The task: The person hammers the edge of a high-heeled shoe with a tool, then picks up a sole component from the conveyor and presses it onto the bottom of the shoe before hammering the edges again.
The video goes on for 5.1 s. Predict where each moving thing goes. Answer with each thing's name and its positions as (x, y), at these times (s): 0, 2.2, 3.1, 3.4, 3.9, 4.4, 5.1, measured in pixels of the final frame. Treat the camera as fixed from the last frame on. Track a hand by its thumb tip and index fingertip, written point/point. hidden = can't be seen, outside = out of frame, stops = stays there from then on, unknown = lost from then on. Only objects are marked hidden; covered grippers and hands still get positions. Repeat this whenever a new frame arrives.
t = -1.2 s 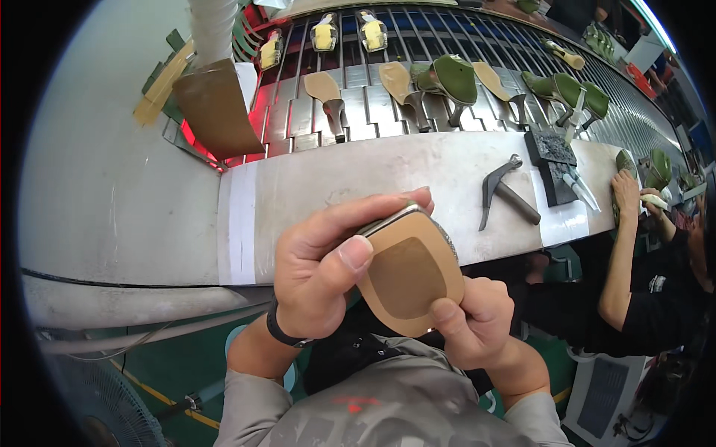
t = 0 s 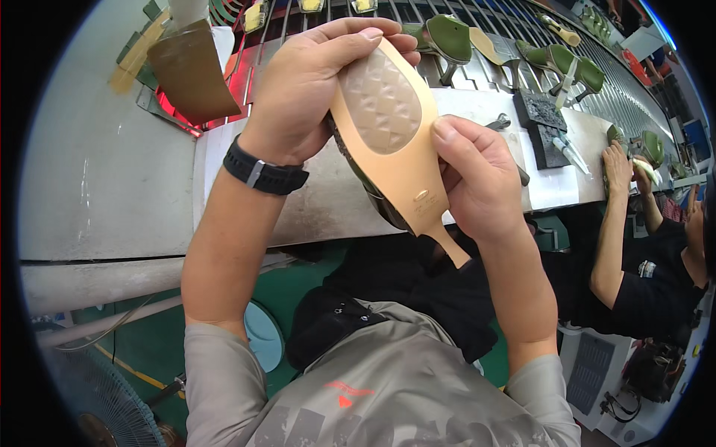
green and silver high-heeled shoe on a last: (360, 177) (378, 192) (365, 186) (368, 176) (373, 186) stops
tan outsole with tread patch: (394, 151) (405, 218) (376, 212) (393, 188) (400, 185) stops
left hand: (373, 28)/(399, 26) (359, 99)/(392, 129) (332, 102)/(389, 132) (367, 62)/(394, 106) (401, 90)/(402, 110) (394, 94)/(397, 108) (369, 88)/(383, 95)
right hand: (432, 127)/(408, 150) (410, 180)/(412, 145) (387, 185)/(396, 163) (393, 129)/(404, 119) (395, 120)/(411, 125) (379, 145)/(390, 143) (390, 170)/(413, 175)

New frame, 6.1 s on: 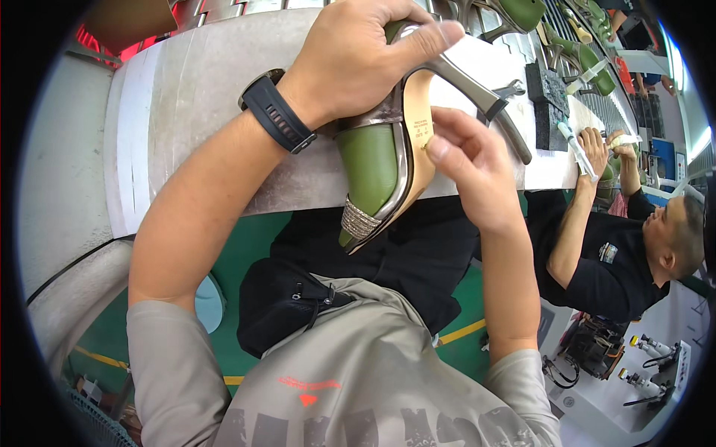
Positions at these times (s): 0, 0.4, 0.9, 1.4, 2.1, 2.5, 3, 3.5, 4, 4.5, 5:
green and silver high-heeled shoe on a last: (378, 140) (364, 105) (341, 120) (354, 108) (371, 115) (386, 109) (392, 116) (400, 110) (404, 105) (400, 106) (424, 104)
tan outsole with tread patch: (418, 148) (386, 83) (370, 131) (389, 115) (400, 131) (411, 123) (412, 133) (434, 124) (439, 109) (435, 108) (452, 101)
dark cobbler's hammer: (501, 112) (501, 112) (501, 112) (501, 112) (501, 112) (501, 112) (501, 112) (501, 112) (498, 103) (529, 136) (536, 114)
left hand: (441, 32)/(419, 26) (342, 70)/(299, 13) (340, 175)/(328, 92) (346, 172)/(347, 82) (358, 181)/(377, 98) (369, 185)/(386, 104) (385, 141)/(400, 60) (393, 137)/(402, 62) (423, 104)/(420, 55) (426, 109)/(411, 57) (420, 114)/(451, 53)
right hand: (425, 136)/(411, 109) (407, 110)/(422, 66) (357, 150)/(367, 78) (379, 123)/(386, 65) (387, 149)/(393, 87) (410, 138)/(404, 76) (424, 128)/(427, 61) (443, 125)/(455, 64) (497, 119)/(501, 86) (498, 118)/(506, 108) (507, 122)/(487, 94)

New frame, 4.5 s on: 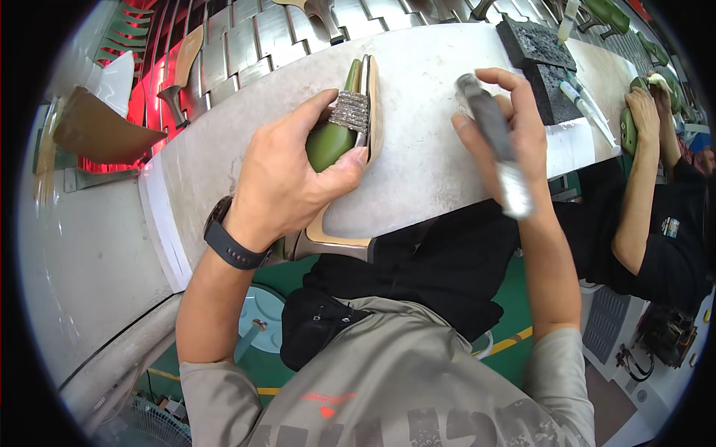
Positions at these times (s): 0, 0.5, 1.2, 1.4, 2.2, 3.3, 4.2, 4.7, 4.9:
green and silver high-heeled shoe on a last: (330, 156) (333, 156) (329, 158) (329, 164) (338, 161) (331, 163) (321, 176) (319, 167) (332, 151)
tan outsole with tread patch: (371, 140) (372, 133) (360, 146) (362, 151) (348, 179) (353, 168) (349, 177) (362, 156) (372, 132)
dark cobbler's hammer: (492, 132) (463, 122) (434, 34) (441, 83) (447, 175) (369, 264) (363, 276) (381, 260) (490, 177)
left hand: (353, 150)/(332, 95) (342, 162)/(349, 80) (339, 170)/(337, 86) (339, 168)/(328, 83) (346, 167)/(338, 78) (317, 124)/(329, 85) (304, 139)/(315, 122) (305, 138)/(311, 118) (358, 155)/(327, 86)
right hand: (462, 115)/(471, 97) (449, 127)/(422, 99) (401, 66)/(378, 43) (413, 105)/(389, 76) (423, 167)/(378, 135) (346, 237)/(329, 215) (354, 243)/(327, 224) (354, 226)/(339, 198) (426, 162)/(422, 125)

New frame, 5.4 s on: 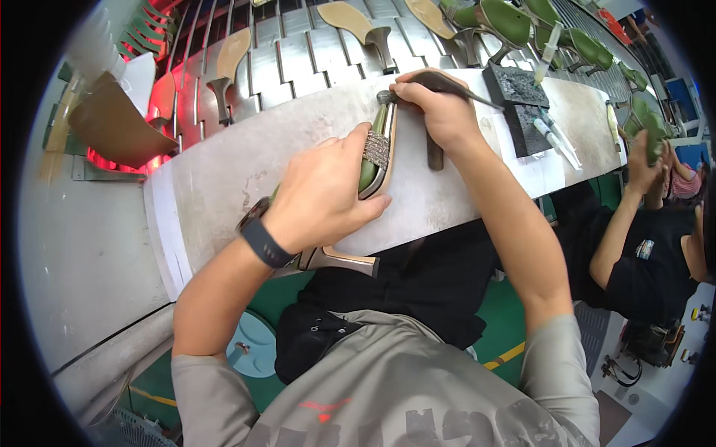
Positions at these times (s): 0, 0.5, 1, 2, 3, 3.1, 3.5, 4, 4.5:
green and silver high-heeled shoe on a last: (364, 179) (361, 179) (323, 227) (292, 235) (295, 224) (296, 223) (302, 231) (315, 232) (314, 232)
tan outsole with tread patch: (388, 173) (396, 177) (423, 250) (344, 264) (348, 250) (350, 252) (331, 219) (341, 212) (342, 221)
dark cobbler's hammer: (436, 85) (543, 206) (566, 206) (436, 281) (440, 332) (444, 325) (440, 258) (415, 173) (376, 129)
left hand: (371, 188)/(354, 118) (415, 201)/(410, 99) (411, 224)/(428, 151) (359, 270)/(317, 258) (362, 264)/(326, 255) (361, 264)/(326, 255) (343, 276)/(337, 268) (365, 279)/(353, 273) (361, 277)/(348, 271)
right hand: (403, 85)/(401, 84) (510, 225)/(508, 167) (534, 263)/(515, 177) (396, 299)/(391, 268) (390, 338)/(379, 309) (391, 331)/(382, 300) (375, 275)/(374, 246) (357, 200)/(347, 191) (315, 193)/(310, 185)

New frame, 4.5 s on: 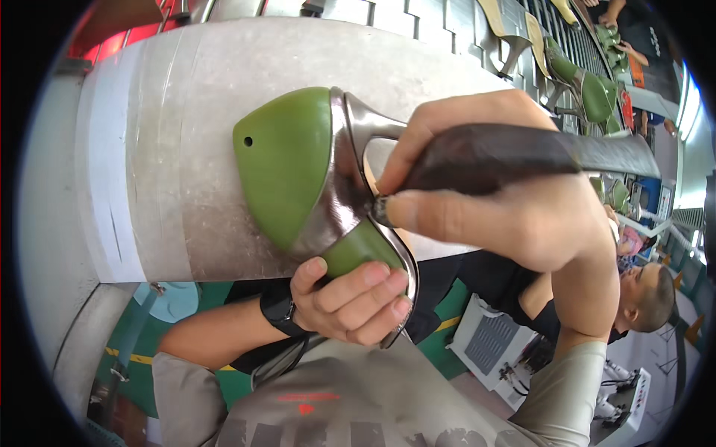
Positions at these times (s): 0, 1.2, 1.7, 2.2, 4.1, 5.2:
green and silver high-heeled shoe on a last: (341, 223) (342, 194) (326, 187) (297, 150) outside outside
tan outsole with tread patch: (389, 223) (409, 236) (362, 242) (334, 212) hidden hidden
dark cobbler's hammer: (503, 154) (512, 305) (469, 223) stops
tan sole with attached heel: (652, 135) (652, 135) (652, 135) (652, 135) (519, 30) (482, 11)
left hand: (394, 297)/(399, 298) (402, 260)/(404, 263) (352, 274)/(321, 245) (309, 270)/(278, 227) (454, 157)/(456, 143) (463, 176)/(468, 161)
right hand: (421, 208)/(408, 186) (503, 315)/(502, 283) unknown

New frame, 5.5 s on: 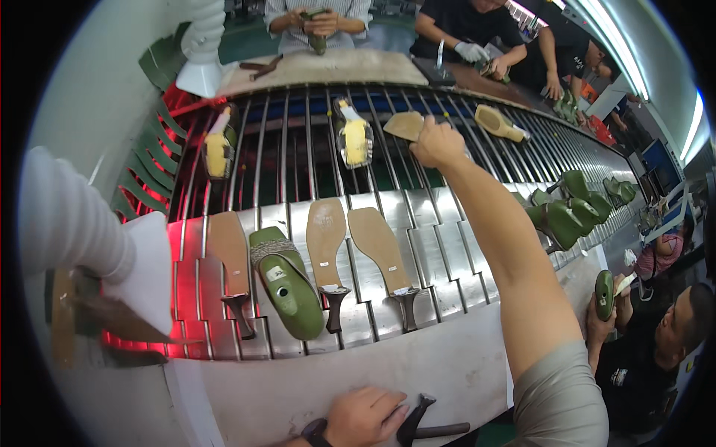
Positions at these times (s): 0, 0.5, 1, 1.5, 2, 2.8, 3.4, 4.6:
green lasted shoe with yellow glued bottom: (431, 151) outside outside outside outside outside outside outside
tan outsole with tread patch: (408, 127) (429, 385) (402, 396) (374, 358) (373, 404) (381, 387) (413, 431) outside
left hand: (406, 404)/(400, 398) (360, 428)/(372, 444) (244, 436)/(240, 410) (243, 443)/(257, 417) outside/(246, 416) outside/(247, 434) outside/(297, 443) outside
right hand: (414, 143)/(433, 122) (424, 425)/(393, 407) (402, 393)/(374, 393) (379, 367)/(397, 342) (398, 414)/(384, 427) (390, 413)/(395, 404) outside/(414, 436) outside

